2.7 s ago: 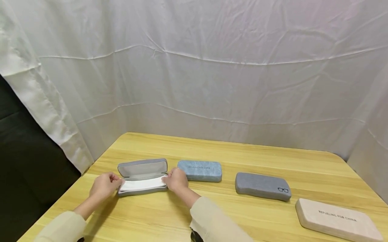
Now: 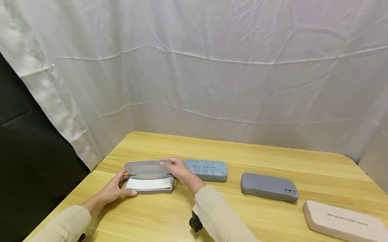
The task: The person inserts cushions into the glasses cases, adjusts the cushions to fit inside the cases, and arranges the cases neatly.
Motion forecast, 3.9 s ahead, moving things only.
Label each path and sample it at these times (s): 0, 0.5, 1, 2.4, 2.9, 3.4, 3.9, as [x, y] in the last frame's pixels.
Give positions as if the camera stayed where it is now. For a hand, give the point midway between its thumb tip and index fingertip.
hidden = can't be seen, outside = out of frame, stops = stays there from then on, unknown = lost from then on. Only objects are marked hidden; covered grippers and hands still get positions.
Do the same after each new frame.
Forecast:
right hand: [161, 161] [159, 163] [159, 166] [159, 185] stops

